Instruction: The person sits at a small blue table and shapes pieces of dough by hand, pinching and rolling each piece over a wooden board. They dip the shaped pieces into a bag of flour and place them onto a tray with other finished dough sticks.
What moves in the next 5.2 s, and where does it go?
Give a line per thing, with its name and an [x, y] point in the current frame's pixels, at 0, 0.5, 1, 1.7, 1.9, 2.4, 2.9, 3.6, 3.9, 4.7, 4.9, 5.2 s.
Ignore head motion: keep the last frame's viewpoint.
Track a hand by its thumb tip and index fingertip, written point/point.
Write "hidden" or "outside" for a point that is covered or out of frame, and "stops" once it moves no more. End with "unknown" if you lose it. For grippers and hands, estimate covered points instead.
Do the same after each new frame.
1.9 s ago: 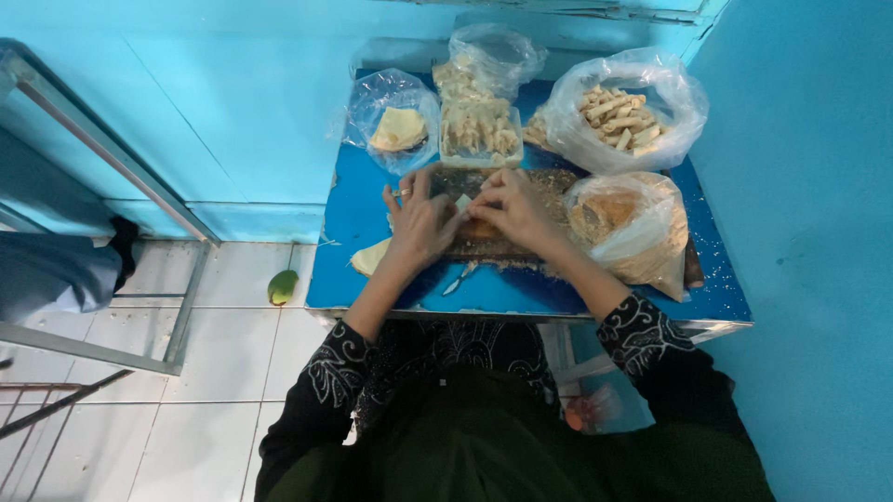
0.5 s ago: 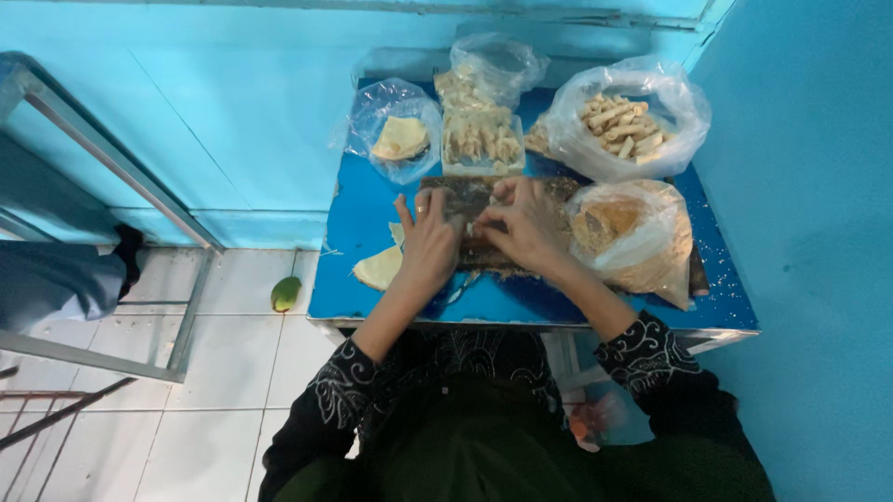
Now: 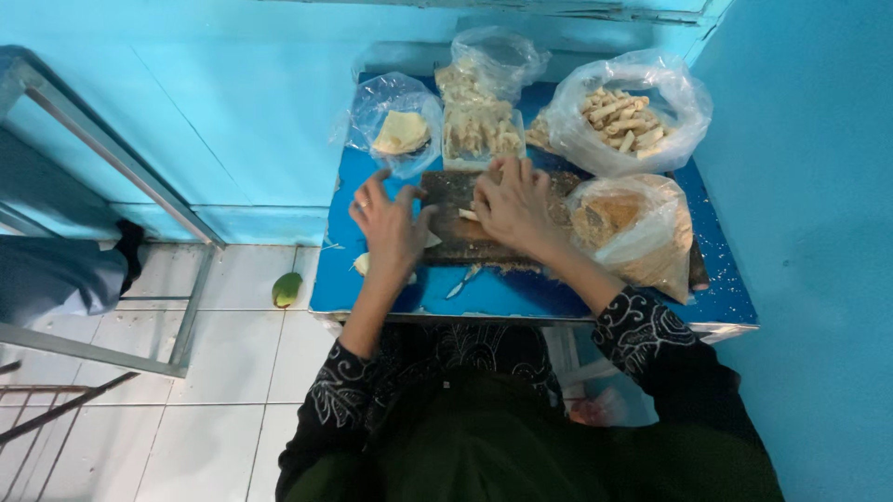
small rolled dough wrapper: [469, 215] [477, 240] hidden hidden hidden hidden hidden hidden hidden hidden hidden hidden
stack of triangular dough wrappers: [364, 264] [364, 264] [364, 264] [433, 236] [505, 195] [446, 225] [453, 229] [395, 258] [378, 259] stops
thin dough wrapper: hidden hidden hidden hidden hidden hidden hidden [471, 195] [467, 212] [470, 218] [474, 214] [481, 222]
left hand: [435, 212]/[419, 196] [410, 233]/[395, 215] [364, 217]/[359, 204] [344, 216]/[335, 202] [407, 227]/[402, 214] [437, 223]/[454, 220] [456, 233]/[450, 235] [397, 240]/[378, 218] [447, 239]/[451, 220] [439, 237]/[448, 217] [461, 251]/[464, 214] [470, 256]/[475, 228]
right hand: [473, 204]/[484, 199] [488, 237]/[490, 231] [565, 145]/[560, 118] [458, 227]/[448, 205] [516, 191]/[518, 164] [466, 240]/[464, 222] [475, 236]/[469, 226] [482, 206]/[484, 202] [478, 217]/[480, 212] [483, 242]/[481, 234] [488, 239]/[481, 224] [533, 159]/[501, 143]

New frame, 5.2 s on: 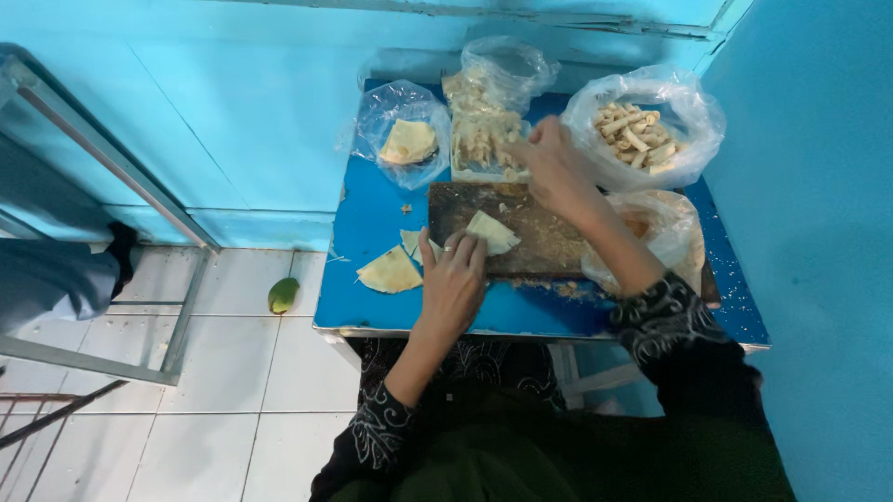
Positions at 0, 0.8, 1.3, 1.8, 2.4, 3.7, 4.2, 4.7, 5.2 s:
plastic bag of brown crumbs: [656, 238] [656, 238] [656, 238] [656, 238] [656, 238] [639, 246] [636, 248] [638, 247] [634, 239]
left hand: [474, 267]/[480, 238] [479, 263]/[480, 246] [480, 264]/[481, 247] [476, 263]/[477, 245] [482, 268]/[479, 245] [449, 247]/[443, 242] [457, 244]/[450, 244] [449, 248]/[442, 247] [451, 251]/[444, 254]
right hand: [538, 169]/[506, 153] [508, 142]/[494, 153] [517, 239]/[490, 217] [525, 189]/[506, 167] [507, 238]/[481, 218] [624, 253]/[618, 221] [605, 247]/[610, 210] [687, 271]/[711, 250] [673, 271]/[702, 248]

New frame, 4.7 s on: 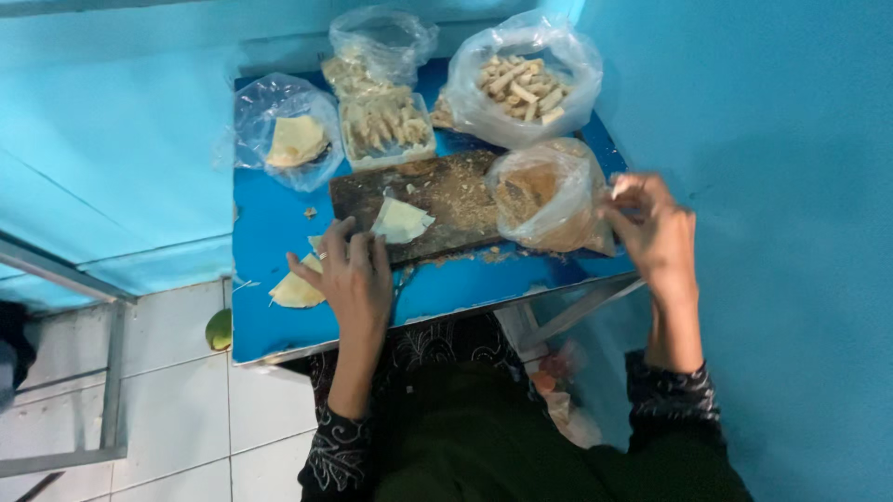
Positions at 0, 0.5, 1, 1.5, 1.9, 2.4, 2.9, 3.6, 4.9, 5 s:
left hand: [377, 241]/[369, 241] [380, 244]/[373, 248] [383, 244]/[376, 251] [376, 244]/[368, 247] [371, 242]/[363, 247] [383, 236]/[378, 238] [388, 231]/[382, 232] [394, 232]/[387, 231] [409, 214]/[405, 215] [409, 213]/[405, 215]
right hand: [603, 208]/[620, 184] [593, 211]/[612, 184] [591, 212]/[610, 175] [546, 215]/[541, 185] [521, 197]/[515, 170] [520, 181]/[497, 149] [404, 222]/[400, 202] [446, 217]/[429, 209] [438, 200]/[428, 173] [448, 202]/[437, 190]

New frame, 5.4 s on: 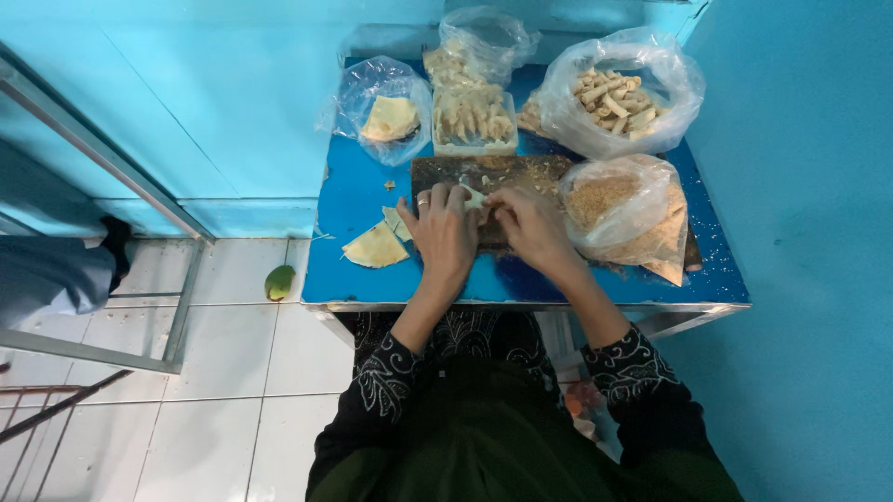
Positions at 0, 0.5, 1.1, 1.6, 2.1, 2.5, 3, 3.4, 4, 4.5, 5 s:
thin dough wrapper: [476, 202] [468, 200] [468, 201] [465, 202] [466, 206] [468, 205] [469, 206] [470, 208] [470, 209] [472, 211] [466, 236]
left hand: [472, 210]/[466, 199] [463, 212]/[456, 213] [458, 216]/[455, 215] [460, 213]/[455, 208] [456, 222]/[452, 218] [459, 218]/[453, 215] [462, 220]/[458, 213] [463, 222]/[462, 214] [458, 208]/[453, 193] [446, 208]/[429, 201] [448, 219]/[442, 210]
right hand: [498, 212]/[490, 202] [485, 215]/[479, 209] [479, 232]/[475, 216] [476, 206]/[477, 202] [477, 223]/[482, 215] [475, 228]/[482, 217] [480, 224]/[485, 214] [475, 213]/[480, 203] [482, 215]/[484, 205] [483, 211]/[484, 203] [477, 241]/[480, 230]

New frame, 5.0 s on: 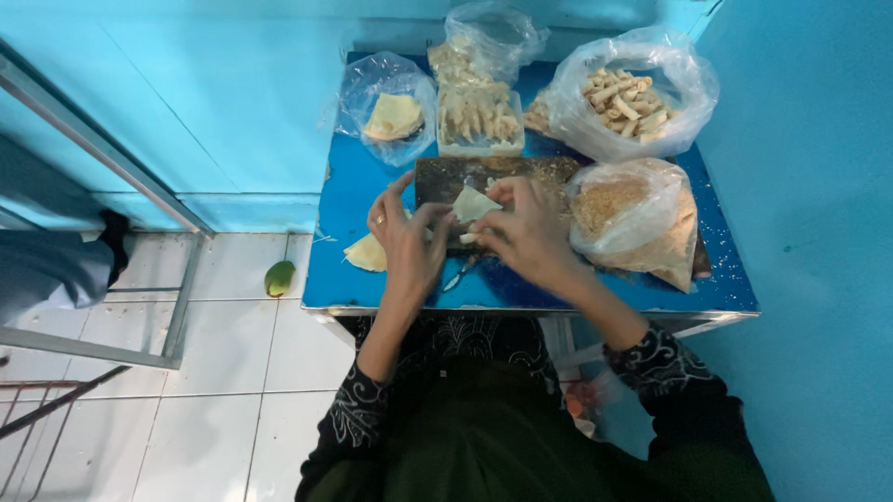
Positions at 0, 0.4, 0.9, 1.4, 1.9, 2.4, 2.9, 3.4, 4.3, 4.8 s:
left hand: [451, 219]/[445, 210] [462, 249]/[458, 242] [470, 253]/[464, 235] [473, 239]/[475, 229] [472, 245]/[474, 228] [474, 261]/[475, 239] [467, 248]/[465, 234] [470, 249]/[465, 231] [447, 216]/[437, 205] [445, 214]/[432, 204]
right hand: [480, 242]/[483, 231] [500, 244]/[489, 220] [486, 246]/[489, 233] [492, 245]/[487, 209] [501, 229]/[492, 209] [499, 249]/[493, 227] [487, 244]/[495, 209] [483, 239]/[490, 209] [606, 185]/[602, 164] [608, 204]/[611, 187]

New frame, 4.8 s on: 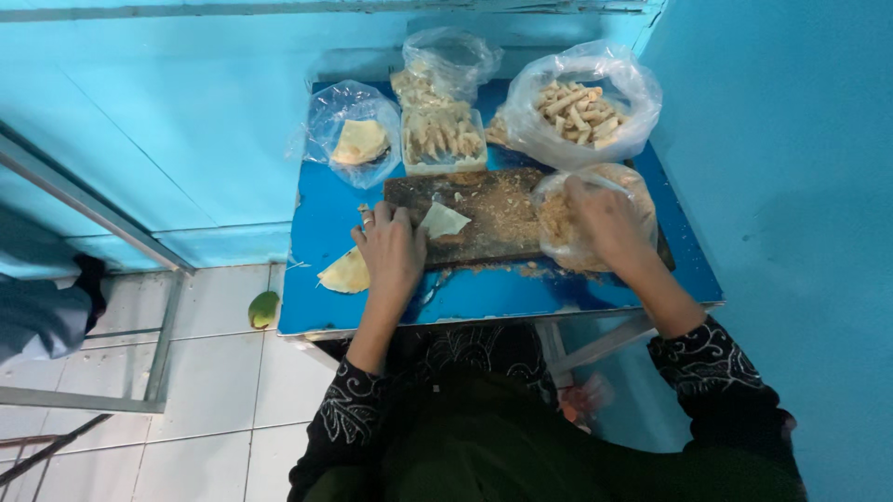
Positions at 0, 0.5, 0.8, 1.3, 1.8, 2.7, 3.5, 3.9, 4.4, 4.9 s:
left hand: [422, 230]/[408, 222] [426, 220]/[418, 220] [417, 222]/[423, 205] [426, 217]/[423, 197] [435, 221]/[426, 201] [430, 231]/[429, 222] [436, 215]/[434, 208] [438, 205]/[434, 203] [440, 224]/[432, 219] [436, 226]/[433, 219]
right hand: [579, 208]/[579, 192] [440, 222]/[442, 212] [465, 199]/[462, 188] [460, 217]/[468, 208] [460, 209]/[465, 206] [453, 221]/[448, 200] [443, 215]/[454, 204] [451, 216]/[457, 207] [448, 227]/[460, 217] [455, 228]/[458, 217]

